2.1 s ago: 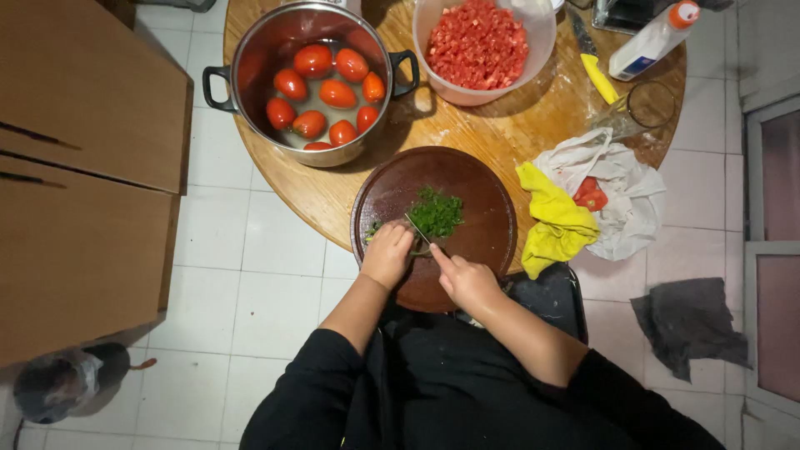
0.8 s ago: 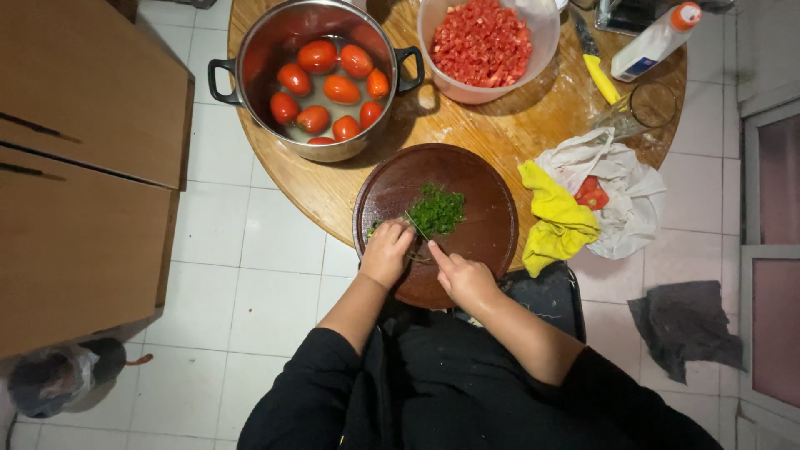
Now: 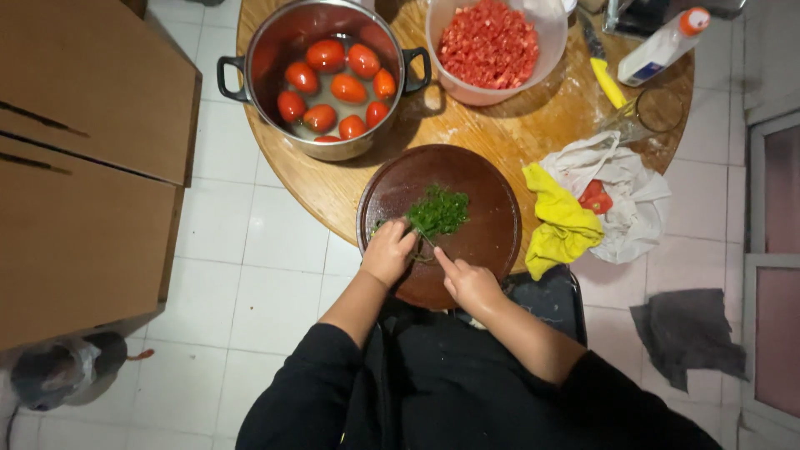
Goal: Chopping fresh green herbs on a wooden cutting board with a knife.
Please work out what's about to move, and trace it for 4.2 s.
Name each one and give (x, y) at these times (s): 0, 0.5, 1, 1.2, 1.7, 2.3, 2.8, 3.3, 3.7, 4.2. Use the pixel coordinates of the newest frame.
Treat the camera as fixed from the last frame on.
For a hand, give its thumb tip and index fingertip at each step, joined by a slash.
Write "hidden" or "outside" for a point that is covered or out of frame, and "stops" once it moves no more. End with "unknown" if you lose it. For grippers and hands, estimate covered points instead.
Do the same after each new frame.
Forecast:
small kitchen knife: (432, 245) (426, 238) (432, 247) (429, 242) (417, 229) (432, 245) (426, 239) (429, 245) (422, 237) (416, 235)
right hand: (448, 279)/(437, 249) (439, 272)/(430, 241) (448, 279)/(438, 251) (445, 276)/(434, 246) (432, 261)/(422, 232) (449, 277)/(438, 249) (442, 275)/(432, 244) (447, 279)/(436, 250) (440, 270)/(428, 241) (434, 267)/(421, 239)

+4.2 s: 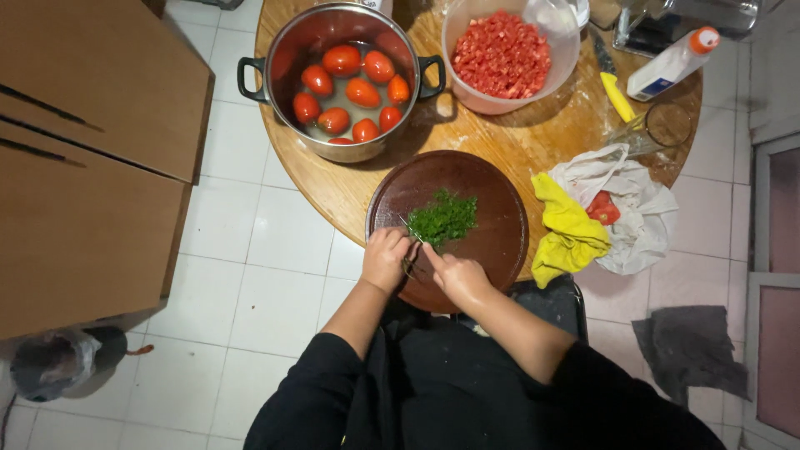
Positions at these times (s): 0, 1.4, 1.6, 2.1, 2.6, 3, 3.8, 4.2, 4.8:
right hand: (438, 273)/(426, 245) (448, 280)/(436, 251) (442, 278)/(429, 249) (431, 274)/(421, 244) (443, 280)/(428, 250) (427, 268)/(416, 240) (450, 286)/(436, 258) (444, 276)/(432, 245) (439, 271)/(426, 245)

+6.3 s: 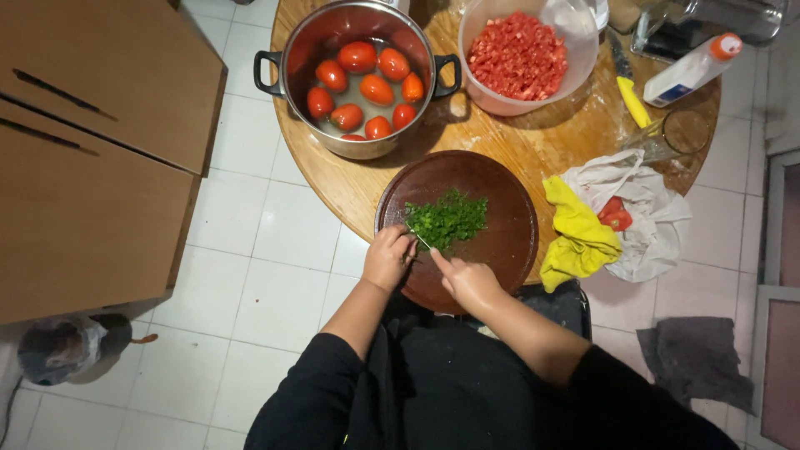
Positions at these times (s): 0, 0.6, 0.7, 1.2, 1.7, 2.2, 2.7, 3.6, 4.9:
small kitchen knife: (429, 247) (420, 240) (419, 239) (426, 246) (417, 242) (434, 239) (422, 233) stops
right hand: (446, 279)/(434, 251) (436, 270)/(426, 243) (435, 271)/(424, 241) (443, 276)/(431, 249) (434, 272)/(422, 243) (450, 270)/(439, 241) (435, 265)/(426, 235) stops

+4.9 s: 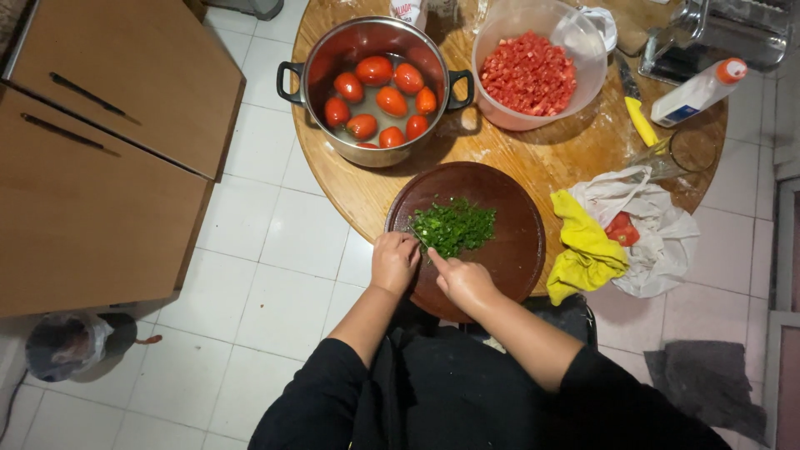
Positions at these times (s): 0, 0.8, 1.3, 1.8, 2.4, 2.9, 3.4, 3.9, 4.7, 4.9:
right hand: (442, 277)/(431, 249) (447, 282)/(435, 254) (444, 281)/(434, 252) (454, 289)/(442, 261) (450, 285)/(440, 258) (448, 280)/(436, 253) (453, 291)/(442, 262) (443, 284)/(434, 255) (440, 279)/(429, 250) (440, 279)/(429, 250)

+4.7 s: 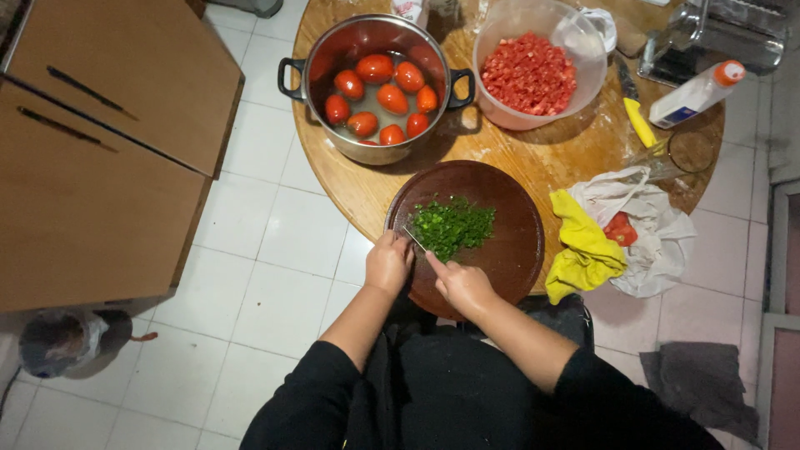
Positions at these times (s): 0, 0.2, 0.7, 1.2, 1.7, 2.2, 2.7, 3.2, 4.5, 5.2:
small kitchen knife: (424, 250) (424, 249) (431, 253) (435, 258) (430, 259) (426, 257) (425, 256) (424, 256) (451, 256) (449, 256)
left hand: (411, 248)/(408, 244) (410, 245)/(407, 244) (412, 249)/(409, 241) (408, 246)/(405, 245) (410, 249)/(404, 248) (410, 251)/(403, 251) (408, 245)/(406, 245) (408, 248)/(403, 247) (412, 245)/(407, 228) (434, 255)/(427, 248)
right hand: (440, 280)/(429, 252) (440, 281)/(429, 252) (447, 283)/(436, 256) (452, 288)/(440, 261) (448, 290)/(437, 261) (442, 288)/(432, 259) (441, 287)/(430, 259) (441, 286)/(430, 259) (465, 290)/(455, 260) (460, 288)/(452, 258)

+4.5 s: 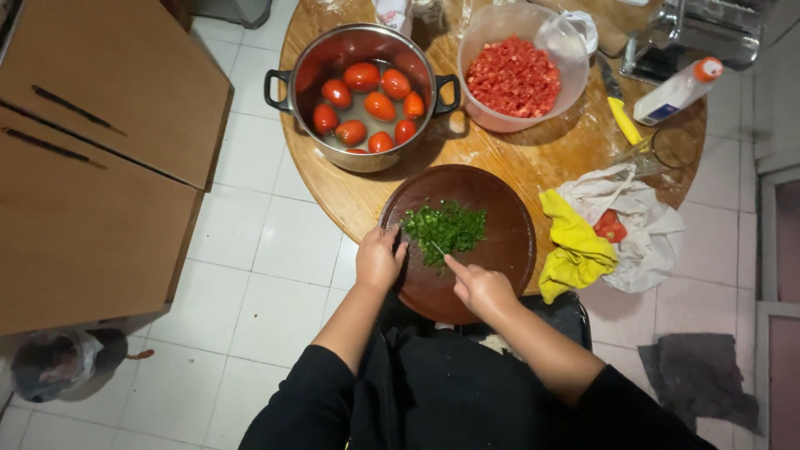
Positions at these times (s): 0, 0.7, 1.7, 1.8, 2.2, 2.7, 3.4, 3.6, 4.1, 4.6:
small kitchen knife: (442, 254) (441, 253) (458, 253) (458, 251) (446, 255) (456, 252) (465, 255) (481, 246) (484, 253) (477, 254)
left hand: (403, 244)/(397, 228) (425, 254)/(418, 247) (432, 262)/(425, 257) (432, 259)/(426, 252) (436, 254)/(430, 253) (433, 250)/(434, 245) (438, 247)/(430, 242) (433, 242)/(429, 241) (434, 241)/(429, 235) (429, 241)/(430, 234)
right hand: (458, 287)/(447, 257) (453, 285)/(444, 256) (470, 287)/(461, 258) (471, 286)/(464, 256) (458, 285)/(449, 258) (466, 284)/(459, 257) (478, 290)/(470, 259) (492, 281)/(487, 251) (493, 286)/(487, 256) (491, 287)/(483, 258)

